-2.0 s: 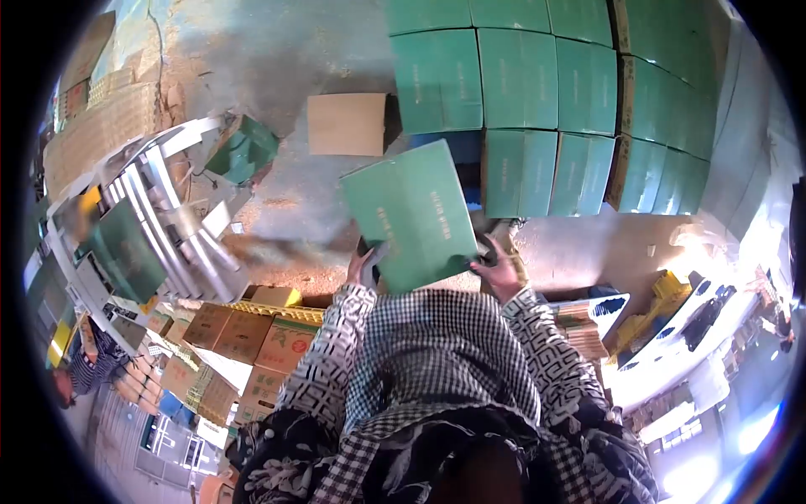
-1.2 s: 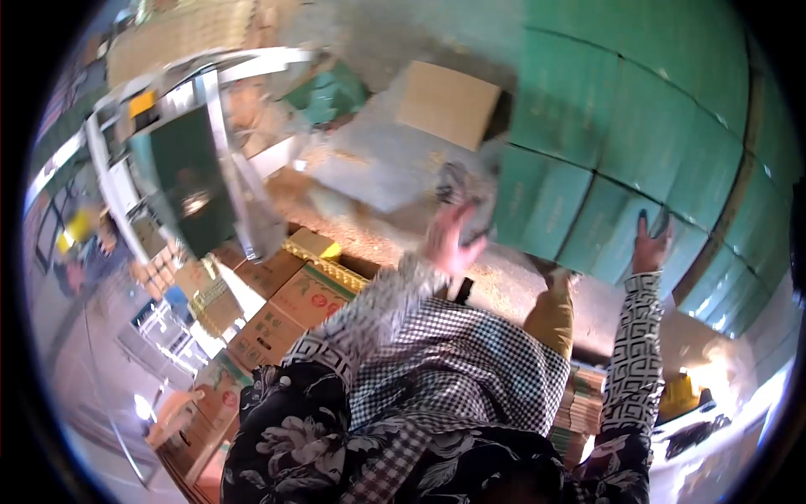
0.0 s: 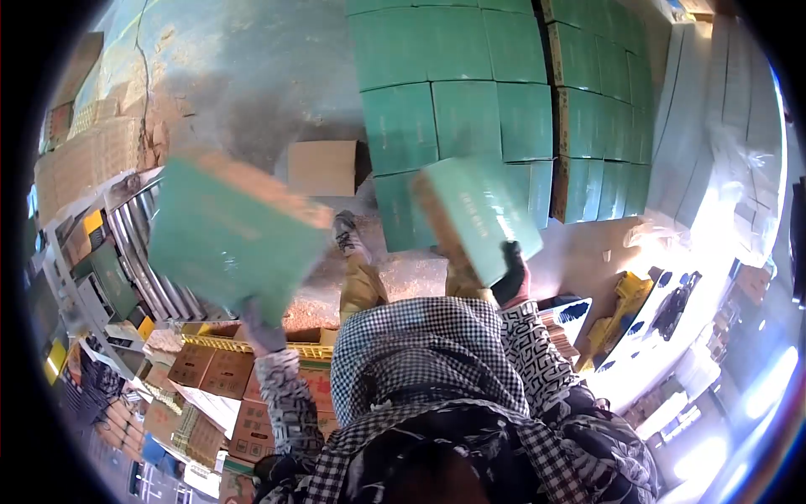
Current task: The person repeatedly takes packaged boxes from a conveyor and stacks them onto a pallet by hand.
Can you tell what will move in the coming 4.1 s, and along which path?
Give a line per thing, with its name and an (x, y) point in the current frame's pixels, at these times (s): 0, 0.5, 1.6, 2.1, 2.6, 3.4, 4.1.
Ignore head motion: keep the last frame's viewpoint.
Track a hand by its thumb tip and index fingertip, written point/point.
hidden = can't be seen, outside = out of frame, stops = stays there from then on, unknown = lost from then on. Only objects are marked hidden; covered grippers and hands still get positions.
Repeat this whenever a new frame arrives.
green carton: (479, 217) (515, 193) (524, 196) (524, 196) (516, 197) (634, 208) (637, 198)
green carton: (239, 237) (449, 176) (452, 180) (452, 180) (452, 180) (618, 163) (639, 153)
green carton: (111, 277) (111, 277) (315, 205) (360, 197) (366, 164) (608, 111) (639, 108)
left hand: (244, 307)/(248, 285) (401, 195)/(388, 191) (256, 242)/(266, 230) (288, 202)/(308, 201) (325, 184)/(321, 172) (564, 78)/(557, 69) (626, 95)/(631, 85)
right hand: (516, 246)/(505, 239) (515, 233)/(508, 232) (366, 150)/(340, 151) (410, 141)/(399, 136) (537, 224)/(539, 219) (625, 237)/(626, 233) (636, 214)/(633, 213)

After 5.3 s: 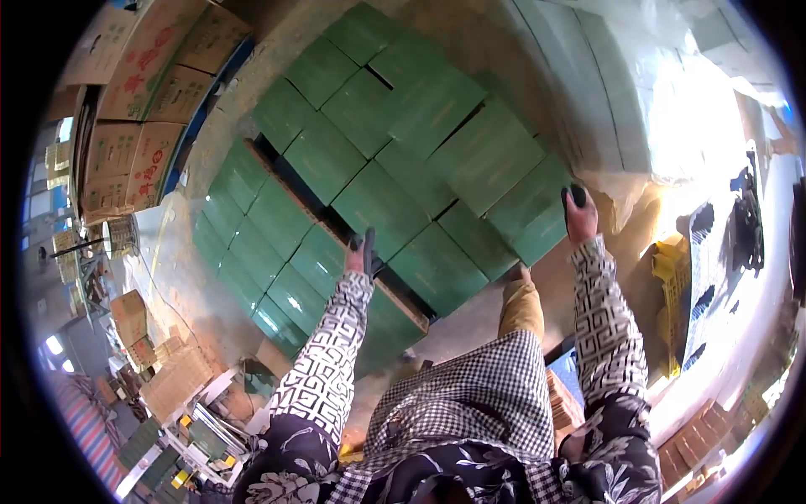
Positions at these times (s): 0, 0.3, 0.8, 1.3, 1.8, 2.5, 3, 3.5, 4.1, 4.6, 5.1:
green carton: (534, 209) (535, 200) (535, 200) (535, 200) (535, 200) (544, 201) (531, 187) stops
green carton: (486, 154) (486, 154) (486, 154) (486, 154) (486, 154) (485, 156) hidden hidden hidden hidden (514, 125)
green carton: (428, 98) (428, 98) (439, 110) (439, 109) (436, 111) (438, 98) hidden hidden hidden hidden hidden
green carton: hidden hidden hidden hidden hidden hidden hidden (212, 433) (210, 435) (224, 426) (372, 338)
green carton: hidden hidden hidden hidden hidden hidden hidden hidden (208, 434) (216, 423) (312, 339)
left hand: (363, 234)/(367, 237) (395, 134)/(382, 148) (413, 137)/(405, 137) (414, 138)/(411, 141) (423, 133)/(417, 139) (424, 131)/(419, 137) (414, 295)/(406, 289) (293, 403)/(293, 407) (237, 432)/(239, 435) (219, 433)/(224, 425) (284, 376)/(286, 368)
right hand: (564, 194)/(570, 187) (527, 105)/(534, 95) (502, 120)/(502, 100) (502, 106)/(497, 104) (587, 173)/(599, 171) (553, 231)/(555, 227) (550, 275)/(547, 275) (415, 311)/(418, 313) (212, 397)/(203, 385) (253, 429)/(243, 403) (395, 354)/(408, 336)

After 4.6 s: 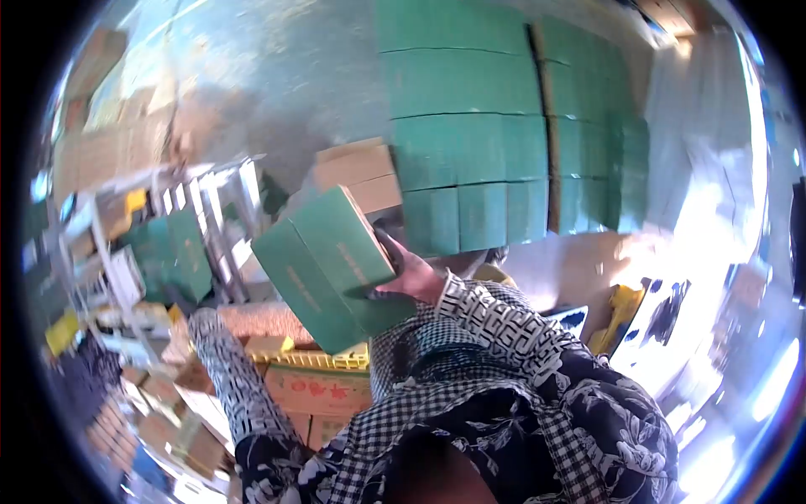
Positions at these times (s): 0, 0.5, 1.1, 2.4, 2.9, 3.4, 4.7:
green carton: (325, 267) (560, 230) (534, 220) (557, 208) (618, 214) (623, 214) hidden
green carton: (170, 258) (457, 200) (489, 191) (493, 196) (563, 181) (604, 173) hidden
green carton: hidden hidden hidden (479, 148) (577, 126) (603, 124) hidden
left hand: (172, 282)/(187, 269) (438, 221)/(429, 213) (373, 202)/(380, 216) (430, 141)/(423, 128) (533, 102)/(526, 91) (593, 119)/(584, 107) (177, 333)/(184, 325)
right hand: (378, 290)/(375, 232) (565, 254)/(566, 245) (539, 245)/(533, 244) (541, 255)/(537, 251) (591, 252)/(587, 247) (603, 238)/(600, 238) (230, 195)/(230, 179)

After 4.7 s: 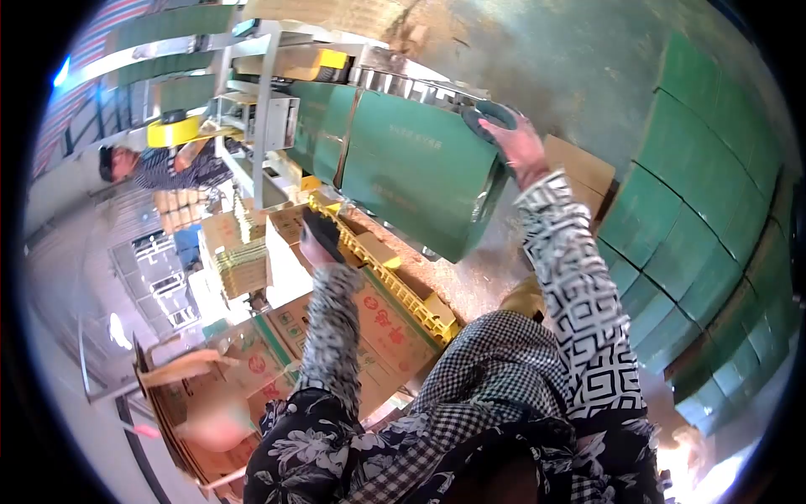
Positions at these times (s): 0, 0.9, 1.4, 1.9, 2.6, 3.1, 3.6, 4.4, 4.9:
green carton with plain brown side: (582, 195) (582, 195) (582, 195) (582, 195) (573, 184) (628, 316) (762, 303) (764, 316) (764, 316)
green carton: (422, 173) (694, 402) (696, 386) (689, 414) stops
green carton: (317, 129) (705, 263) (730, 353) (732, 380) stops
green carton: hidden hidden hidden hidden hidden hidden hidden (472, 191) (415, 210)
left hand: (319, 214)/(332, 210) (660, 240)/(658, 231) (731, 309)/(736, 292) (677, 303)/(688, 280) (560, 196)/(563, 196) (635, 247)/(644, 237) (765, 266)/(765, 251) (633, 323)/(639, 294) (379, 241)/(339, 191)
right hand: (476, 140)/(483, 121) (646, 419)/(649, 409) (652, 378)/(653, 375) (650, 391)/(645, 385) (599, 186)/(612, 167) (674, 312)/(661, 299) (767, 342)/(769, 334) (714, 305)/(726, 297) (532, 150)/(550, 107)

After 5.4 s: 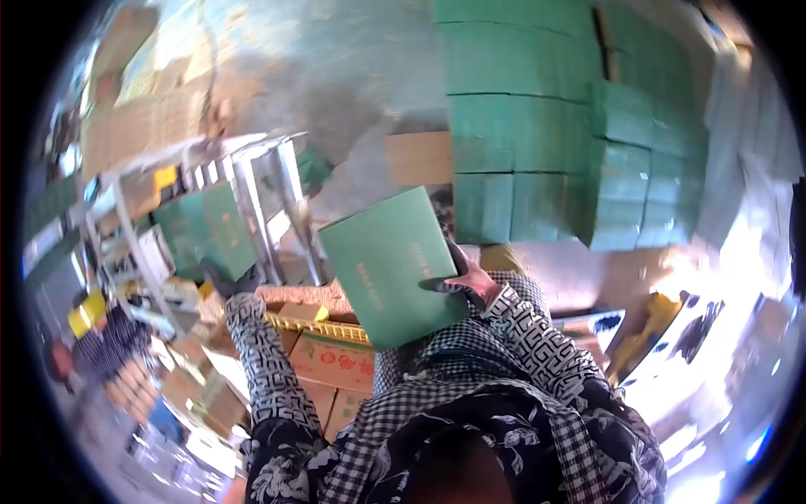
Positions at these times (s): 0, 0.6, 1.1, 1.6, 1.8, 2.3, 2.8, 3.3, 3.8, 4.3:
green carton: (393, 267) (561, 237) (556, 221) (567, 227) stops
green carton: (208, 233) (572, 163) (575, 167) stops
green carton: hidden hidden hidden (237, 213) (212, 237) (312, 250) (596, 121) (582, 112) (590, 112) (590, 112)
left hand: (205, 261)/(225, 245) (552, 143)/(552, 124) (565, 141)/(563, 125) (261, 206)/(209, 200) (240, 241)/(199, 241) (293, 290)/(306, 273) (541, 141)/(539, 139) (540, 108)/(524, 96) (428, 229)/(414, 200) (498, 187)/(490, 173)
right hand: (440, 285)/(440, 237) (549, 267)/(548, 260) (558, 244)/(546, 240) (520, 251)/(523, 242) (463, 201)/(460, 190) (361, 253)/(339, 209) (571, 169)/(573, 157) (569, 210)/(579, 198) (529, 219)/(535, 200) (569, 155)/(588, 146)

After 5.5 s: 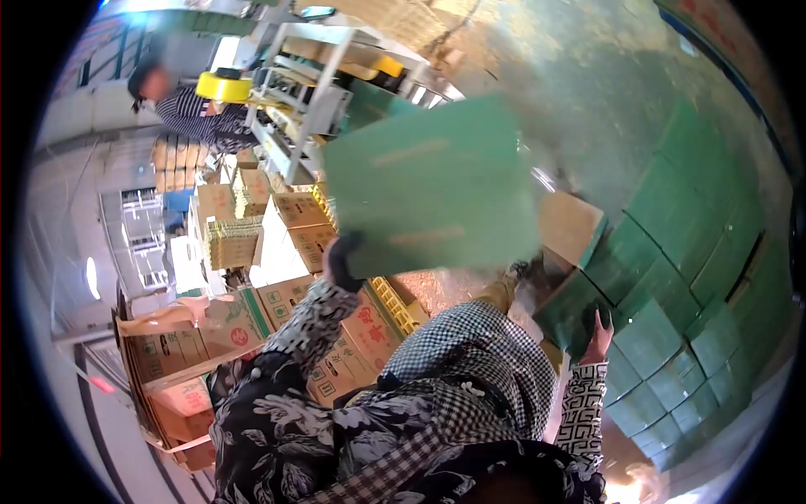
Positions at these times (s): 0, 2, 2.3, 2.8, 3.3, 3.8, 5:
green carton with plain brown side: (572, 229) (572, 229) (572, 229) (572, 229) (572, 229) (572, 229) (626, 301)
green carton: (432, 186) (690, 291) (693, 280) (701, 299) (703, 320) (703, 320) hidden
green carton: hidden (423, 207) (397, 191) (456, 206) (540, 344) (552, 363) (575, 341)
left hand: (347, 235)/(363, 229) (402, 231)/(421, 224) (372, 216)/(392, 211) (437, 252)/(461, 242) (469, 367)/(481, 297) (561, 255)/(570, 270) (616, 280)/(622, 253)
right hand: (597, 311)/(597, 304) (675, 301)/(673, 307) (686, 267)/(697, 266) (671, 285)/(690, 271) (563, 395)/(584, 344) (547, 389)/(550, 385) (579, 369)/(573, 357)

